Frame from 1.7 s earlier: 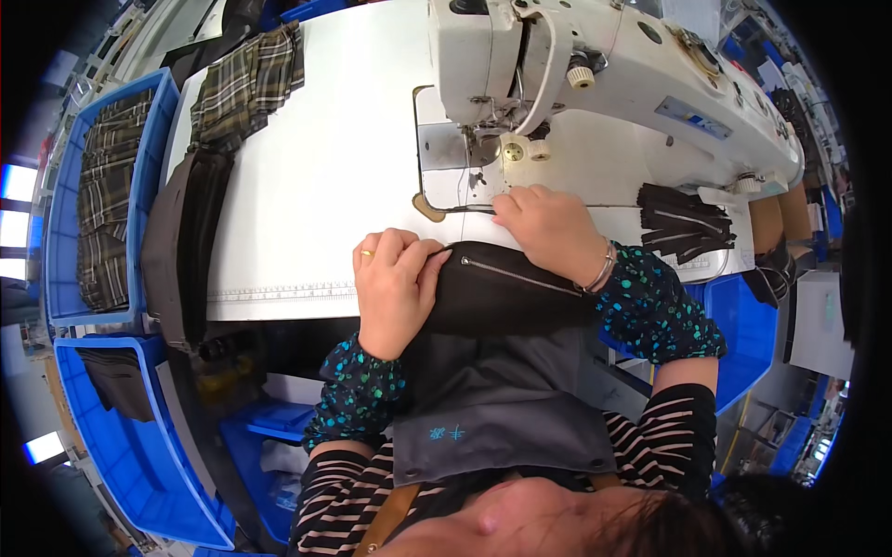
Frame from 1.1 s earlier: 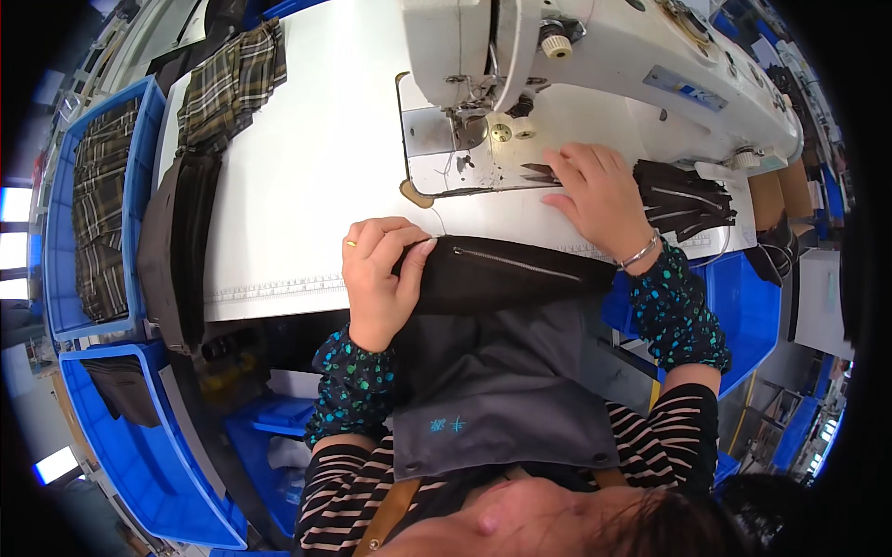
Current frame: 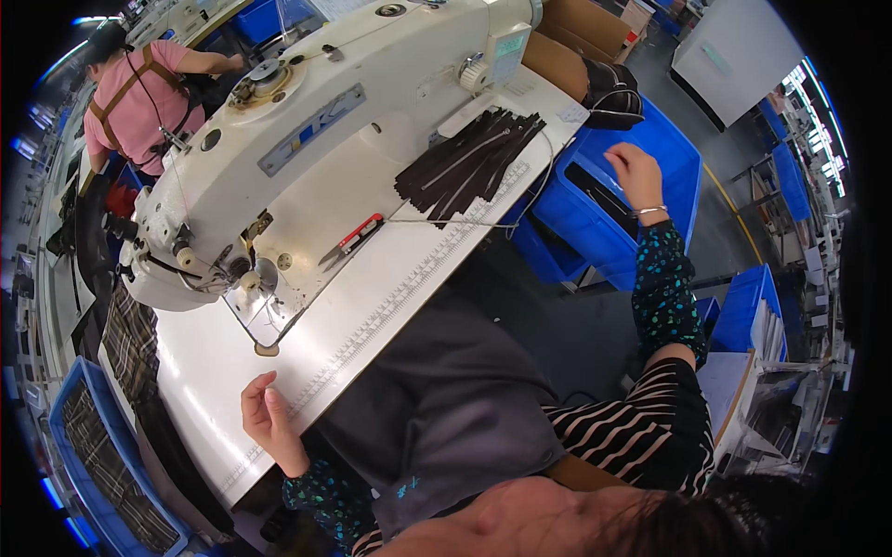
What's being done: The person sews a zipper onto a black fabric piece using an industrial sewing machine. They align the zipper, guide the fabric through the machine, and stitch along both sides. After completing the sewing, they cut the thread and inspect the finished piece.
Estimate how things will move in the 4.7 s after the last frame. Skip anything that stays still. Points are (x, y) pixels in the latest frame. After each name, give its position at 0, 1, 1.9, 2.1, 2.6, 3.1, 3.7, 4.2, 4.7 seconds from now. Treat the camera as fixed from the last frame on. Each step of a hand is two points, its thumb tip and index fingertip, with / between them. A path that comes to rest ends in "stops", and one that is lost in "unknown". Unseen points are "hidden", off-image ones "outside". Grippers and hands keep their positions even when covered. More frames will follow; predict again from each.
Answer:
dark zipper with metal teeth: hidden hidden (487, 141) (436, 212) (397, 289) (387, 294) (351, 318) stops
plaid lining piece: hidden hidden hidden hidden (129, 329) (125, 343) (323, 342) (329, 332) (329, 329)
left hand: (266, 388)/(269, 377) (289, 386)/(286, 379) (233, 321)/(208, 305) (181, 331)/(170, 327) (136, 336)/(133, 341) (120, 356)/(127, 347) (302, 369)/(292, 370) (297, 343)/(281, 303) (309, 338)/(279, 298)
right hand: (607, 156)/(611, 150) (485, 151)/(490, 147) (532, 111)/(522, 95) (465, 201)/(438, 189) (395, 261)/(369, 264) (391, 278)/(371, 275) (327, 317)/(315, 308) (321, 309)/(302, 304) (314, 299)/(302, 295)

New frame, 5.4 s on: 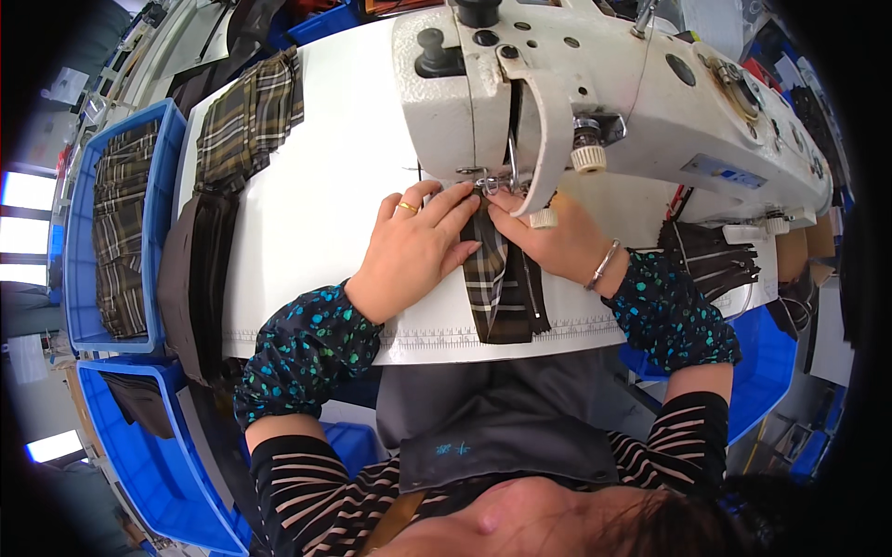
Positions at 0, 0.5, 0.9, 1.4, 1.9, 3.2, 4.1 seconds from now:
dark zipper with metal teeth: (527, 276) (525, 292) (531, 306) (496, 278) (485, 281) stops
left hand: (467, 245)/(468, 200) (460, 354)/(480, 333) (479, 278)/(481, 237) (475, 279)/(474, 224) (456, 277)/(469, 218) (479, 291)/(477, 211) (483, 285)/(481, 207)
right hand: (507, 225)/(495, 213) (517, 348)/(503, 327) (518, 364)/(509, 344) (497, 262)/(488, 240) (493, 272)/(478, 243) (506, 296)/(500, 229) (505, 291)/(512, 237)

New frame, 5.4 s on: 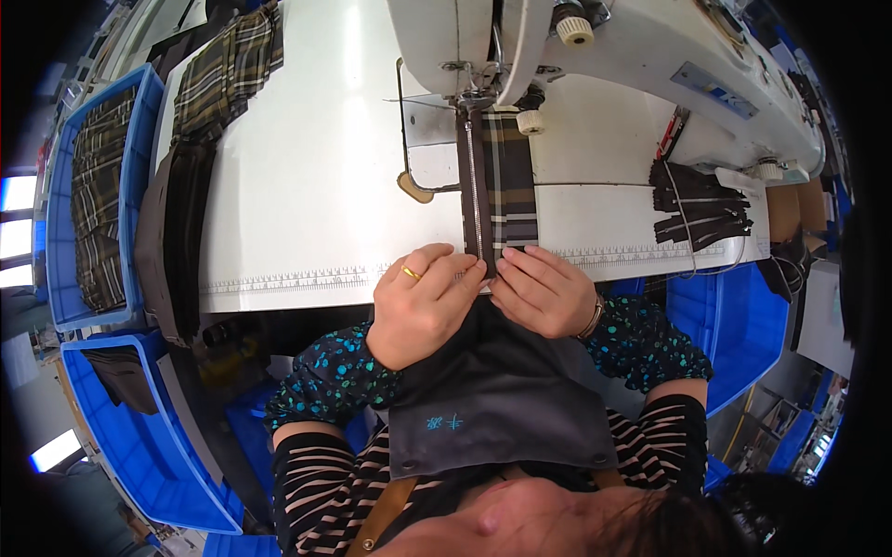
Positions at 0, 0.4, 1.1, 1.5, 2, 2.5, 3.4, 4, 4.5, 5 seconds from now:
dark zipper with metal teeth: (475, 195) (474, 194) (477, 201) (481, 202) (477, 202) (474, 199) (483, 212) (475, 217) (478, 219) (476, 211)
plaid lining piece: (510, 188) (511, 187) (512, 232) (508, 206) (504, 209) (500, 206) (505, 218) (522, 257) stops
black fabric panel with slot: hidden hidden hidden hidden (154, 228) (154, 234) (411, 256) (433, 248) (434, 251) (430, 222)
left hand: (470, 284)/(481, 265) (465, 288)/(482, 268) (475, 291)/(485, 270) (480, 302)/(484, 273) (165, 239)/(158, 235) (149, 236)/(148, 242) (442, 155)/(424, 125) (451, 145)/(441, 115) (447, 176)/(463, 136) (439, 136)/(439, 111)
right hand: (504, 296)/(498, 281) (501, 300)/(502, 284) (479, 213)/(473, 161) (484, 230)/(471, 156) (488, 232)/(472, 153) (485, 233)/(469, 153) (483, 236)/(475, 162) (491, 224)/(492, 179) (490, 224)/(492, 182) (489, 227)/(470, 165)

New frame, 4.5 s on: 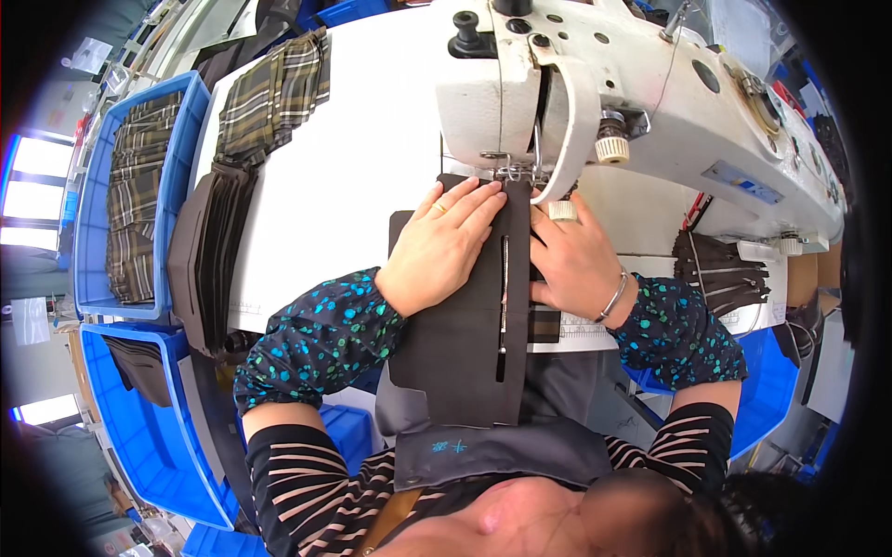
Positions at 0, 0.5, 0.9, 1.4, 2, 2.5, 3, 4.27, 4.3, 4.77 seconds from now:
dark zipper with metal teeth: (505, 276) (503, 269) (505, 266) (507, 262) (508, 263) (506, 259) (506, 261) (505, 252) stops
plaid lining piece: (544, 320) (545, 321) (546, 323) (549, 324) (547, 324) (545, 312) (547, 307) (548, 306) stops
black fabric panel with slot: (460, 304) (459, 274) (461, 271) (463, 271) (464, 270) (461, 269) (463, 271) (467, 267) stops
left hand: (480, 232)/(498, 194) (476, 192)/(478, 166) (481, 234)/(484, 195) (484, 236)/(494, 200) (481, 238)/(499, 202) (491, 241)/(496, 203) (494, 250)/(496, 204) (491, 223)/(485, 168) (491, 218)/(481, 161) (498, 253)/(494, 187)
right hand: (516, 282)/(522, 241) (514, 284)/(502, 224) (514, 287)/(505, 228) (520, 290)/(511, 231) (518, 287)/(511, 233) (527, 277)/(519, 242) (513, 272)/(513, 211) (508, 269)/(514, 205) stops

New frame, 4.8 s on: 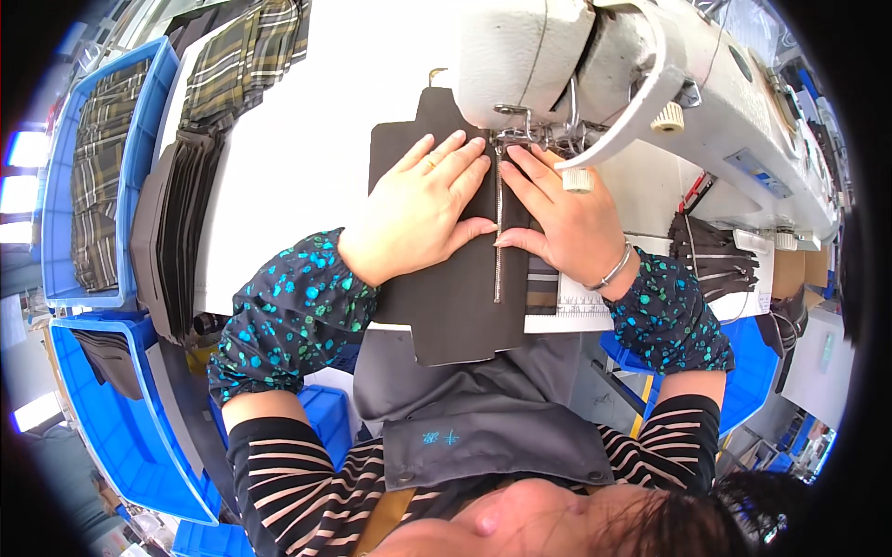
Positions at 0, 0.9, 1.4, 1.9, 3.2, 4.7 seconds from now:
plaid lining piece: (544, 278) (546, 231) (547, 225) hidden (548, 229) (545, 243)
right hand: (501, 241)/(509, 170) (836, 232)/(829, 218) unknown

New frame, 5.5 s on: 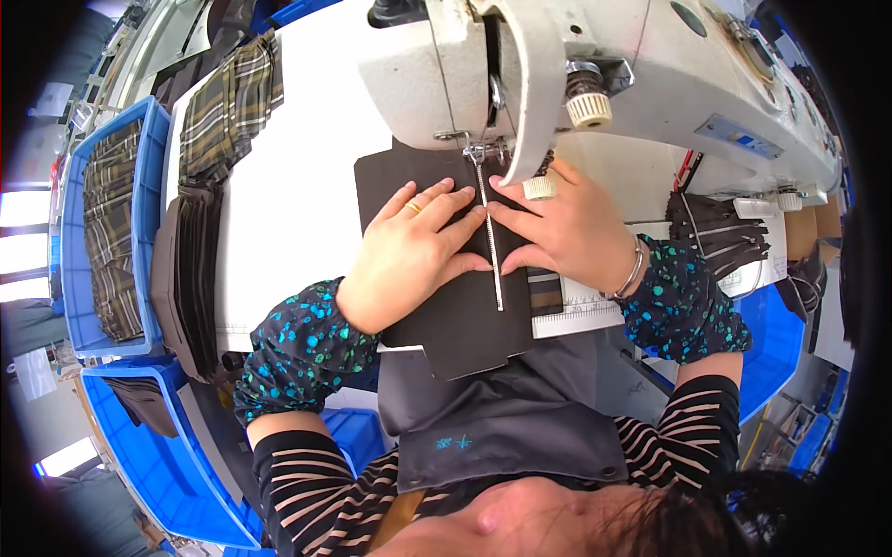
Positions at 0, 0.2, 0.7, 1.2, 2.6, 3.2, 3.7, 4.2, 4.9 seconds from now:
dark zipper with metal teeth: (491, 234) (489, 232) (487, 222) (484, 215) (485, 214) (485, 218) (485, 219) (484, 220) (478, 189)
plaid lining piece: (544, 285) (544, 284) (541, 276) (539, 274) (536, 233) (535, 234) (532, 214) (529, 213) hidden
black fabric panel with slot: (449, 251) (448, 251) (445, 240) (440, 230) (437, 227) (438, 232) (437, 232) (440, 234) (436, 196)
left hand: (474, 265)/(481, 206) (478, 264)/(480, 205) (471, 253)/(475, 193) (476, 293)/(472, 215) (469, 328)/(484, 295) (462, 335)/(493, 301) (487, 341)/(494, 307) (487, 309)/(479, 224) (477, 262)/(471, 180)
right hand: (510, 268)/(495, 208) (510, 268)/(495, 203) (507, 257)/(494, 194) (506, 240)/(513, 208) (524, 328)/(519, 315) (514, 336)/(531, 335) (512, 309)/(509, 275) (512, 306)/(499, 246) (500, 263)/(492, 192)

